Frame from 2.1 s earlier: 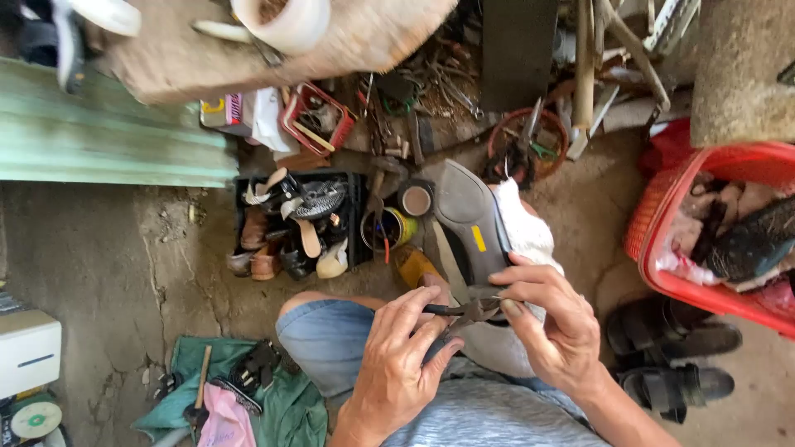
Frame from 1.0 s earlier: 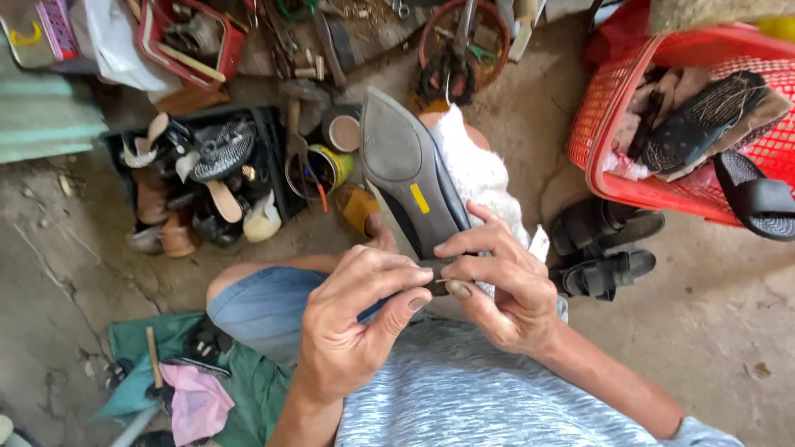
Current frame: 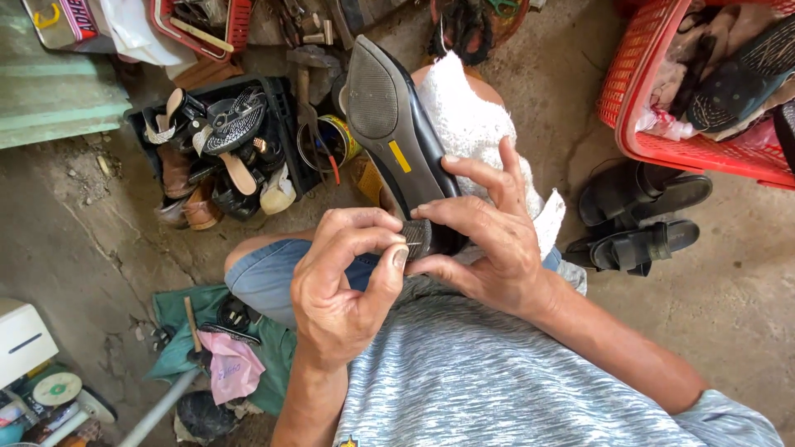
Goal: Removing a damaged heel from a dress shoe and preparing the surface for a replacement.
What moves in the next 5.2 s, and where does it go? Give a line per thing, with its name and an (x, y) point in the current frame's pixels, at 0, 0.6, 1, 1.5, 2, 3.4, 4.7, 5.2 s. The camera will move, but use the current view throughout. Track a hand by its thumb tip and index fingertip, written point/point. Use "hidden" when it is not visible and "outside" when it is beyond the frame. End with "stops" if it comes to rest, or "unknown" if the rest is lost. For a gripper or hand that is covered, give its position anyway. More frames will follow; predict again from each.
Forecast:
left hand: (398, 246)/(398, 245) (402, 247)/(401, 245) (401, 243)/(400, 243) (397, 236)/(397, 237) (399, 231)/(397, 234) (401, 231)/(400, 232) (397, 241)/(395, 251) (400, 243)/(401, 247)

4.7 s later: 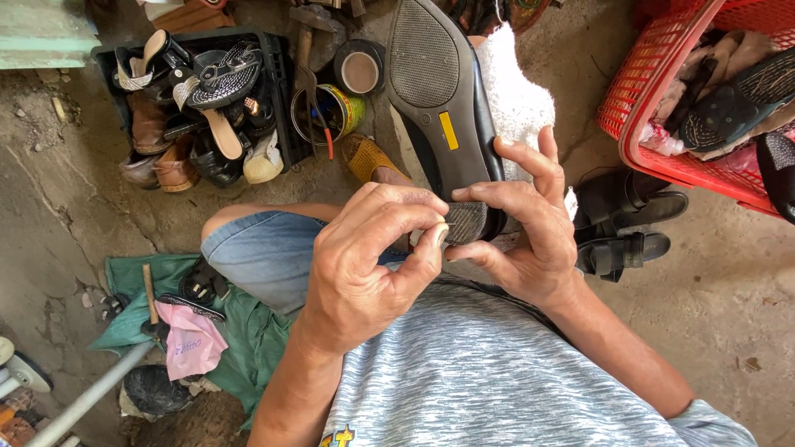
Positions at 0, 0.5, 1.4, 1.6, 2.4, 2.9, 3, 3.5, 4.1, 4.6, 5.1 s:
black pointed dress shoe with yellow sole sticker: (446, 128) (448, 127) (455, 133) (455, 135) (459, 141) (454, 148) (455, 148) (443, 130) (436, 117) (457, 135) (468, 155)
cobbler's hammer pliers with red-tipped handle: (312, 103) (312, 103) (312, 103) (312, 103) (312, 103) (312, 103) (312, 103) (312, 103) (309, 102) (312, 167) (465, 273)
left hand: (438, 221)/(435, 231) (443, 223)/(443, 227) (467, 223)/(462, 227) (462, 224)/(460, 226) (479, 231)/(477, 231) (485, 241)/(463, 243) (483, 242)/(460, 245) (304, 124)/(310, 126) (327, 128)/(307, 124) (295, 225)/(314, 192) (408, 350)/(426, 310)
right hand: (456, 264)/(472, 190) (457, 263)/(474, 192) (472, 258)/(490, 192) (472, 260)/(492, 191) (506, 259)/(508, 212) (489, 240)/(485, 228) (490, 243)/(486, 229) (497, 237)/(488, 229) (478, 235)/(465, 231) (489, 240)/(480, 236) (497, 249)/(483, 243)

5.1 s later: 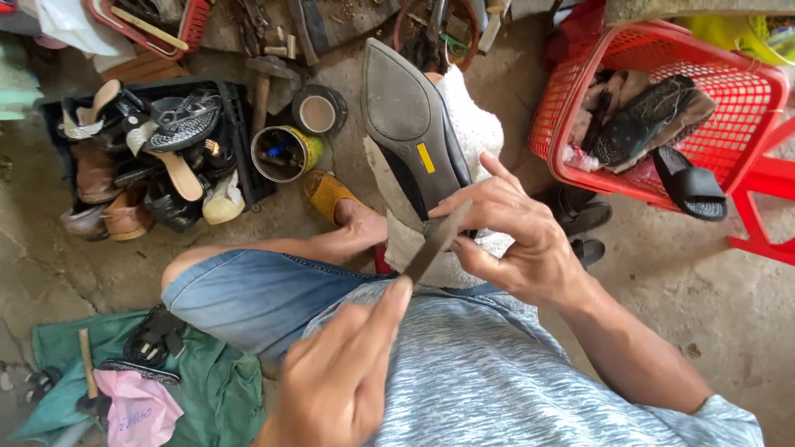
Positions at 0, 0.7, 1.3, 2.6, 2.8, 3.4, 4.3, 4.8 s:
cobbler's hammer pliers with red-tipped handle: (430, 251) (424, 258) (417, 286) (416, 264) (424, 284) (418, 269) (418, 274) (410, 264)
left hand: (387, 330)/(400, 288) (385, 329)/(402, 284) (387, 356)/(387, 330) (390, 313)/(398, 291) (381, 334)/(401, 320) (384, 323)/(407, 296) (394, 346)/(398, 320) (399, 322)/(391, 286)
right hand: (454, 237)/(442, 233) (450, 242)/(442, 234) (454, 247)/(449, 244) (442, 253)/(442, 224) (434, 251)/(442, 223) (453, 253)/(446, 229) (448, 252)/(463, 218) (431, 257)/(460, 221)

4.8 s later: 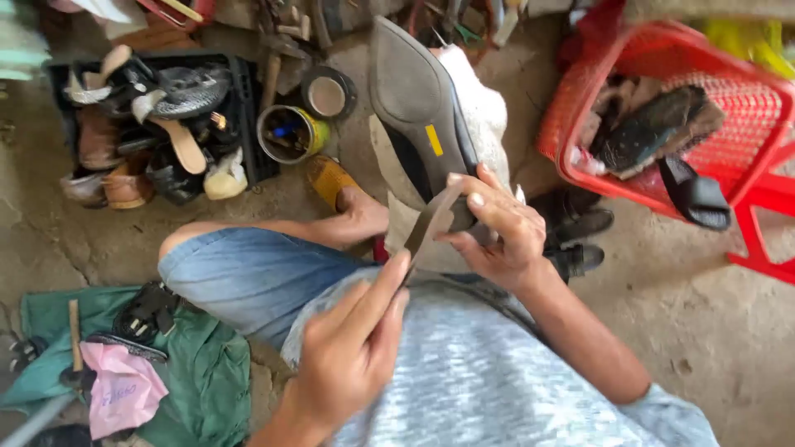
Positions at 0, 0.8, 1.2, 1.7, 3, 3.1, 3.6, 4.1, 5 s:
black pointed dress shoe with yellow sole sticker: (430, 138) (435, 139) (431, 141) (433, 143) (424, 136) (436, 134) (413, 175) (409, 143) (408, 141)
cobbler's hammer pliers with red-tipped handle: (422, 232) (443, 270) (425, 235) (440, 234) (403, 251) (283, 307) (131, 392) (439, 216) (323, 245)
left hand: (403, 298)/(399, 258) (398, 310)/(413, 288) (402, 304)/(399, 271) (395, 290)/(421, 262) (390, 301)/(378, 276) (315, 337)/(266, 297) (218, 377)/(207, 380) (407, 287)/(412, 251) (329, 298)/(300, 271)
right hand: (439, 239)/(473, 201) (451, 239)/(468, 207) (441, 240)/(482, 201) (453, 241)/(477, 201) (437, 226)/(493, 176) (452, 220)/(498, 173) (482, 260)/(559, 159) (439, 223)/(459, 161) (437, 206)/(461, 153)

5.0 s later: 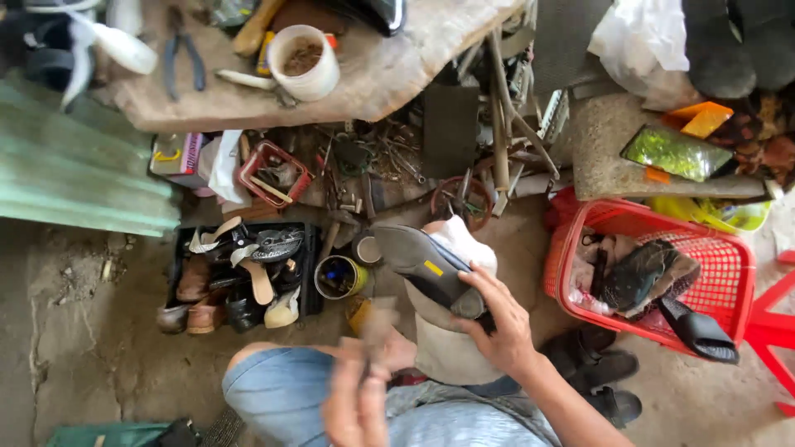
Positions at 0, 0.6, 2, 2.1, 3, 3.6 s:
black pointed dress shoe with yellow sole sticker: (431, 269) (473, 52) outside outside hidden hidden
cobbler's hammer pliers with red-tipped handle: (373, 338) (232, 383) (247, 361) (247, 361) (222, 391) (377, 357)
glossy black high-heeled shoe with orange sole sticker: (370, 12) (370, 12) (370, 12) (370, 12) (421, 170) (454, 273)
left hand: (374, 381)/(355, 356) (253, 392)/(259, 385) (259, 377)/(261, 375) (260, 375)/(266, 372) (254, 389)/(265, 395) (425, 381)/(411, 357)
right hand: (453, 315)/(466, 276) (515, 109)/(549, 84) outside outside unknown

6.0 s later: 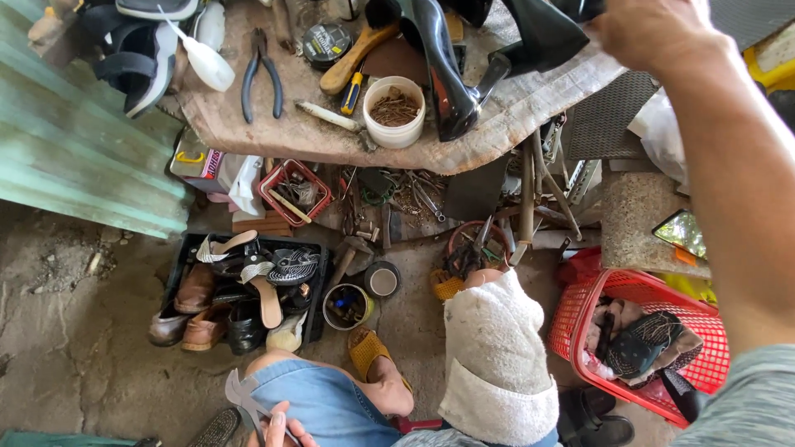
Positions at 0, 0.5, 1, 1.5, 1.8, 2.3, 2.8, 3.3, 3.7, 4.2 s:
cobbler's hammer pliers with red-tipped handle: hidden (256, 407) (447, 364) (455, 347) (454, 345) (464, 370) (347, 301) (346, 298) (360, 292) (360, 292)
black pointed dress shoe with yellow sole sticker: (584, 10) (656, 109) (529, 378) (542, 358) (540, 357) (516, 330) (526, 304) (516, 296) (507, 297) (502, 300)
right hand: (606, 26)/(609, 28) (616, 191)/(648, 150) (508, 440)/(518, 395) (509, 420)/(516, 383) (505, 419)/(512, 381) (508, 416)/(522, 377) (529, 373)/(554, 340) (507, 361)/(543, 334) (493, 358)/(528, 329) (488, 362)/(516, 326)

